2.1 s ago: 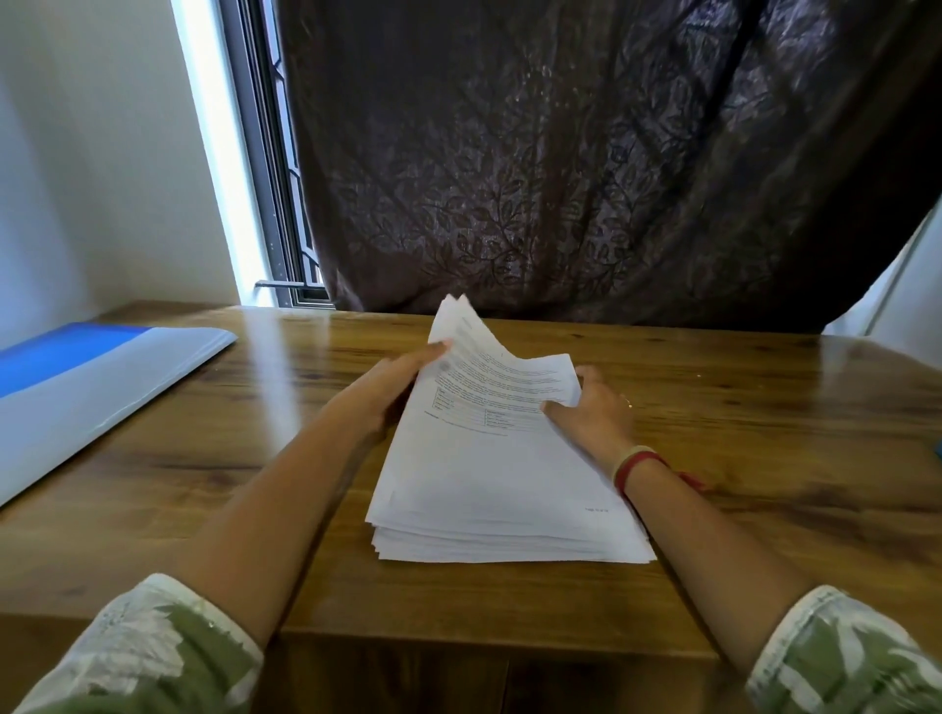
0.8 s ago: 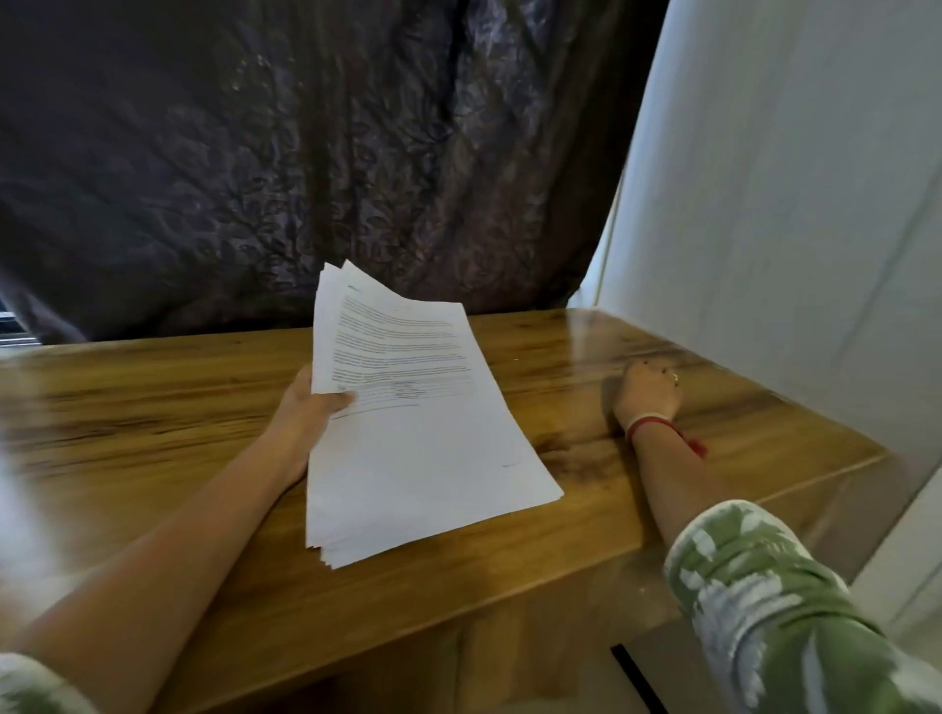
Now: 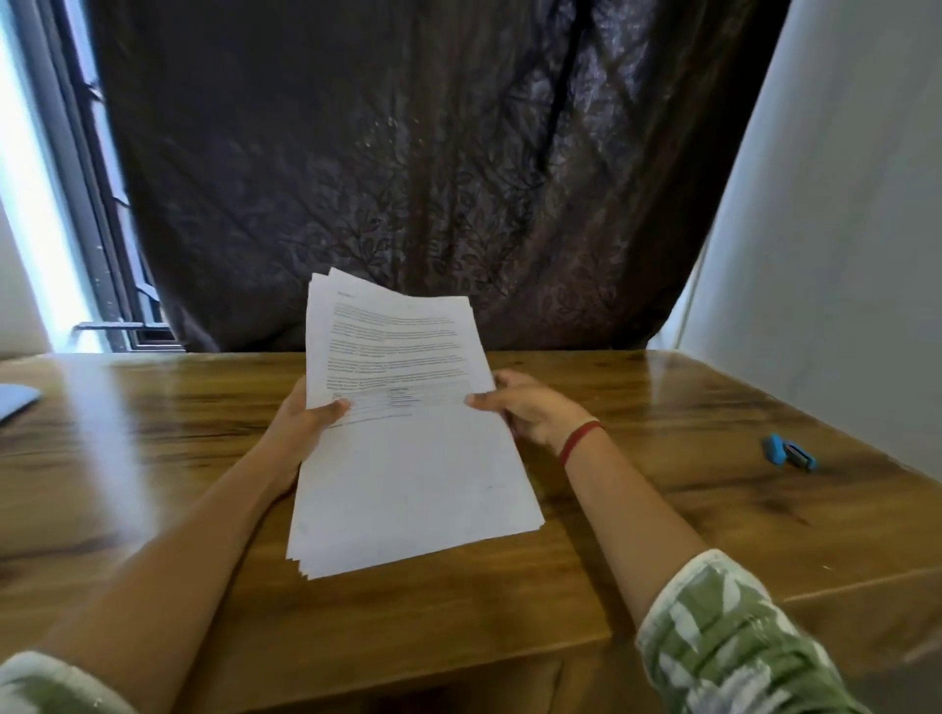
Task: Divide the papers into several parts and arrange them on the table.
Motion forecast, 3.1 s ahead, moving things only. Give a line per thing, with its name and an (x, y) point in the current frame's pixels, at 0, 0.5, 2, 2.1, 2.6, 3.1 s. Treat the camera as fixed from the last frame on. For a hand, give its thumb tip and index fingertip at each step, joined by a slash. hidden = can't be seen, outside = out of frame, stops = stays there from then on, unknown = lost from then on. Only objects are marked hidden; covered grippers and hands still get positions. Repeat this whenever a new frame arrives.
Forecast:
stack of printed papers: (406, 427) (384, 433) (297, 439) (281, 431) (255, 412) (322, 434)
printed paper sheet: hidden (387, 418) (467, 426) (467, 425) (479, 406) (489, 404)
left hand: (354, 402)/(351, 369) (337, 414)/(338, 396) (243, 411)/(244, 398) (221, 409)/(221, 395) (180, 396)/(186, 386) (259, 404)/(272, 389)
right hand: (461, 402)/(464, 384) (437, 408)/(445, 398) (525, 409)/(546, 389) (504, 396)/(526, 372) (432, 426)/(451, 413) (389, 399)/(413, 386)

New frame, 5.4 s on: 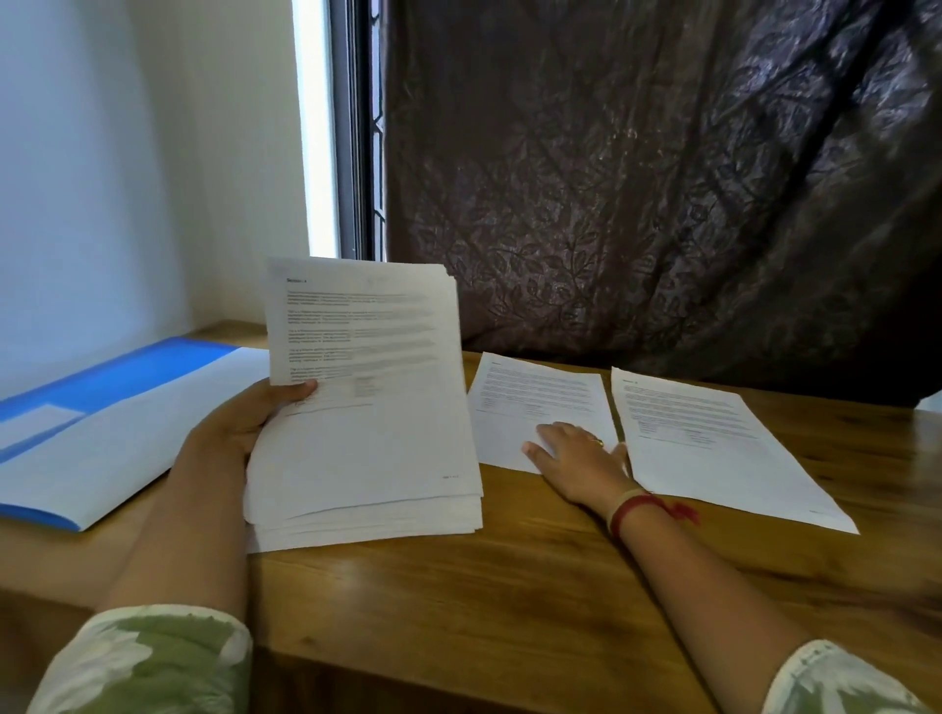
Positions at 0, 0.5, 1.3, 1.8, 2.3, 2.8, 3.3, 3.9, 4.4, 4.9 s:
stack of printed papers: (368, 405) (401, 417) (438, 425) (430, 437) (376, 379) (408, 410) (445, 418) (469, 424) (682, 447) (701, 469)
printed paper sheet: (539, 412) (563, 416) (598, 406) (598, 406) hidden hidden hidden hidden hidden hidden
printed paper sheet: hidden hidden (445, 410) (488, 397) (578, 422) (569, 422) (602, 414) stops
printed paper sheet: hidden hidden hidden hidden hidden hidden (450, 407) (624, 390) (896, 451) outside
left hand: (331, 383)/(332, 378) (370, 403)/(379, 375) (403, 408)/(411, 388) (405, 395)/(403, 384) (341, 374)/(347, 368) (367, 389)/(381, 369) (408, 397)/(411, 384) (438, 385)/(440, 373) (642, 406)/(635, 395) (666, 427)/(659, 415)
right hand: (524, 442)/(536, 426) (567, 443)/(597, 424) (509, 427)/(533, 424) (570, 401)/(561, 413) (659, 418)/(658, 410) (625, 401)/(637, 393) (517, 418)/(535, 419) (700, 395)/(686, 395) outside (869, 436)/(881, 438)

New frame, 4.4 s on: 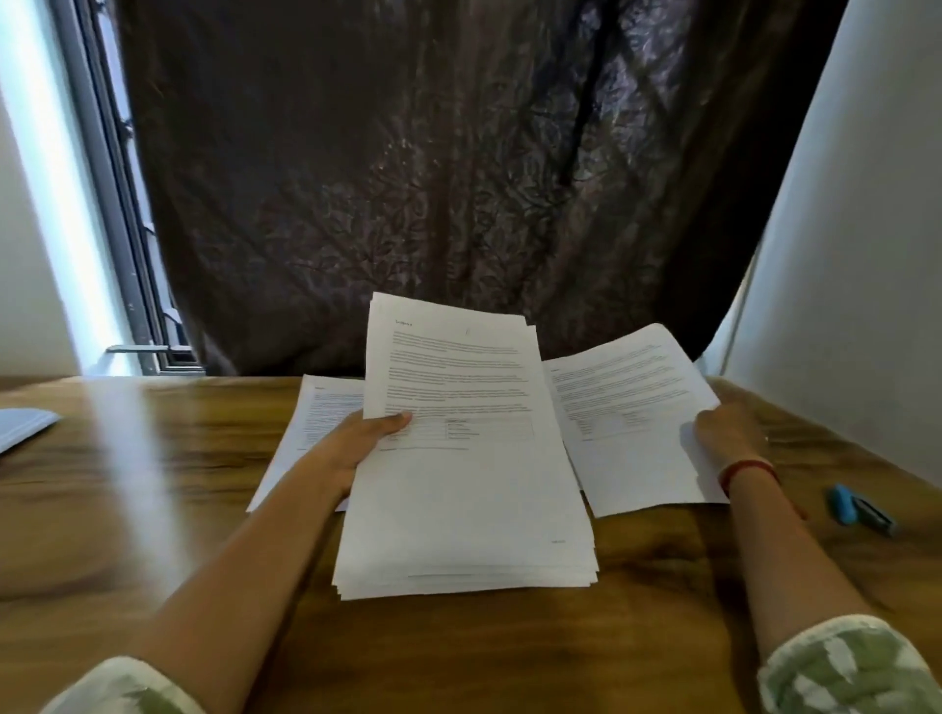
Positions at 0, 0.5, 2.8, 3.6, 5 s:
stack of printed papers: (459, 449) (480, 467) (252, 394) (287, 449) (224, 398)
printed paper sheet: (636, 420) (689, 450) (646, 438) stops
printed paper sheet: hidden hidden (398, 441) (430, 485) hidden
printed paper sheet: hidden hidden hidden (219, 442) (309, 474)
left hand: (414, 415)/(416, 404) (443, 432)/(442, 420) (165, 405)/(208, 413) (224, 430)/(247, 419) (168, 421)/(189, 422)
right hand: (711, 423)/(715, 425) (620, 409)/(633, 408) (459, 405)/(464, 407) (388, 365)/(382, 397) (421, 421)/(438, 421)

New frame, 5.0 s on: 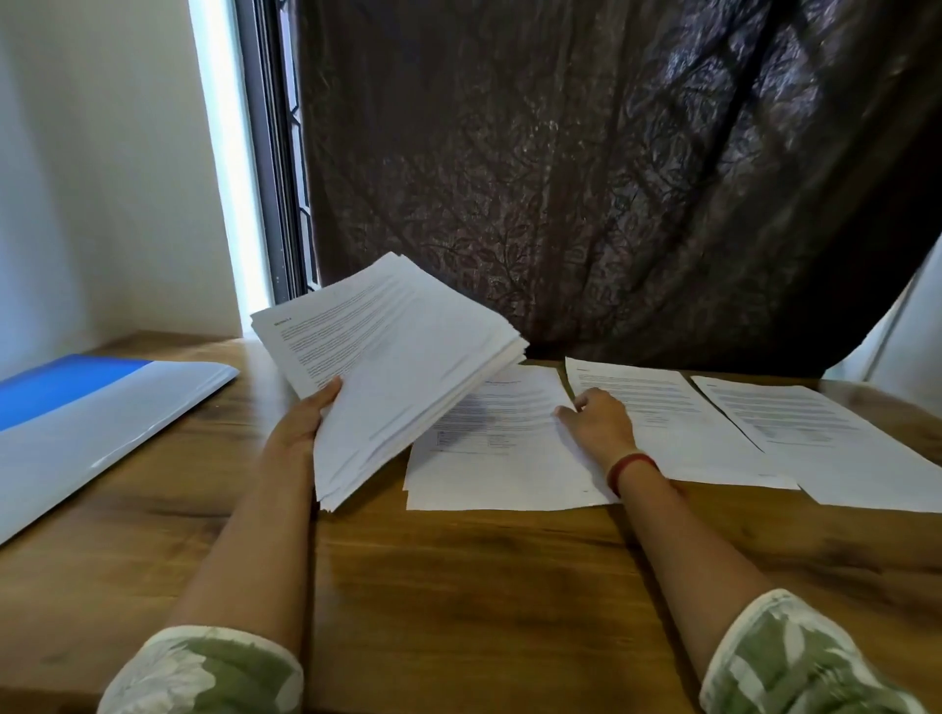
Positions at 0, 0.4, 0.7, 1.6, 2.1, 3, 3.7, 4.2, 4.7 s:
stack of printed papers: (390, 365) (420, 407) (433, 417) (453, 417) (643, 462) (645, 486) (637, 470) (604, 463) (600, 451)
printed paper sheet: hidden hidden (437, 401) (559, 358) (803, 404) (845, 445) (881, 448) stops
printed paper sheet: hidden hidden hidden hidden hidden hidden hidden (639, 438) (788, 424)
left hand: (351, 381)/(358, 384) (373, 388)/(383, 380) (381, 392)/(391, 383) (426, 373)/(429, 366) (601, 412)/(600, 402) (600, 430)/(602, 419) (591, 424)/(590, 411) (564, 403)/(561, 393) (555, 406)/(552, 394)
right hand: (561, 402)/(574, 403) (559, 348)/(548, 377) (512, 386)/(524, 392) (637, 374)/(627, 378) (884, 417)/(901, 412) (749, 426)/(777, 430) (751, 360)/(728, 385) (697, 406)/(689, 422) (868, 411)/(887, 409)

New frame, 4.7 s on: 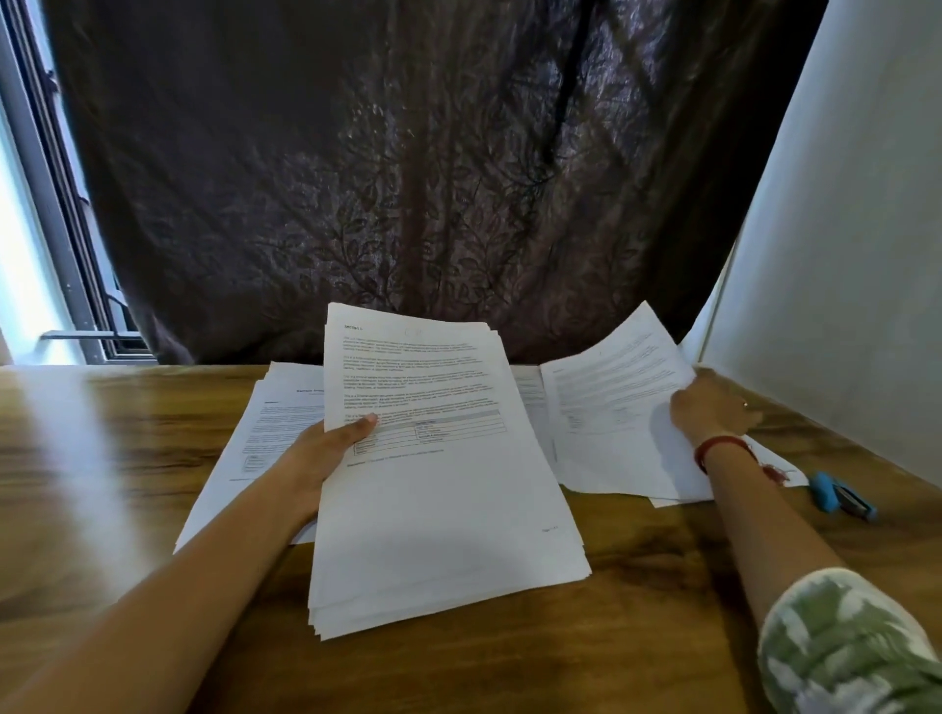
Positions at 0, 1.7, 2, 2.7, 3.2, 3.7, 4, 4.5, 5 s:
stack of printed papers: (434, 464) (273, 465) (121, 471) (34, 421) outside (67, 467) (87, 480) (18, 424) outside
printed paper sheet: (621, 412) (388, 454) stops
printed paper sheet: hidden (328, 383) (316, 311) (139, 476) (107, 490) (102, 487) (99, 485) (95, 482) hidden
printed paper sheet: hidden hidden hidden hidden hidden (123, 448) (152, 436) (276, 377) (114, 483)
left hand: (381, 420)/(383, 406) (220, 401)/(231, 394) (30, 428)/(52, 412) unknown
right hand: (686, 393)/(702, 390) (402, 372)/(390, 393) (369, 355)/(362, 357) (220, 436)/(229, 424) (139, 462)/(188, 438) (160, 420)/(183, 424) (228, 398)/(222, 426) (300, 408)/(295, 411) (195, 448)/(215, 425)

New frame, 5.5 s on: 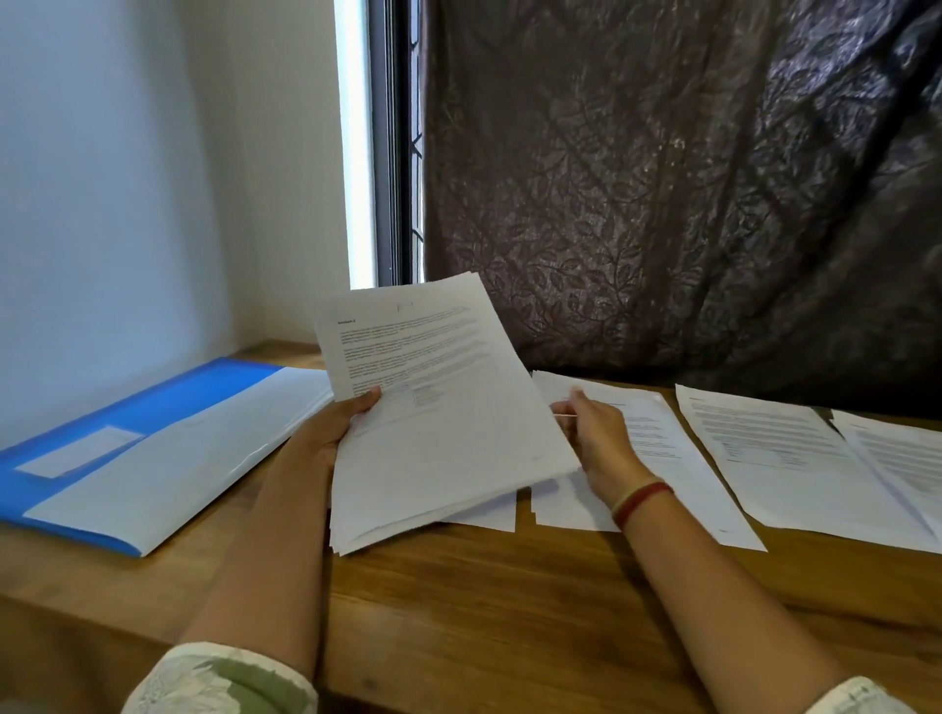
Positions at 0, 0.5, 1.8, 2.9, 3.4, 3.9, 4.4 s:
stack of printed papers: (434, 409) (452, 442) (518, 437) (773, 492) (766, 474) (766, 480) (777, 493)
printed paper sheet: hidden (472, 423) (690, 334) outside outside stops
printed paper sheet: hidden hidden hidden hidden (771, 462) (835, 422) outside
left hand: (388, 397)/(391, 380) (409, 407)/(415, 390) (483, 396)/(479, 384) (731, 449)/(723, 436) (718, 429)/(710, 417) (711, 423)/(699, 417) (723, 446)/(712, 436)
right hand: (561, 388)/(547, 409) (543, 403)/(550, 425) (686, 414)/(669, 412) outside (851, 446)/(873, 441) outside outside

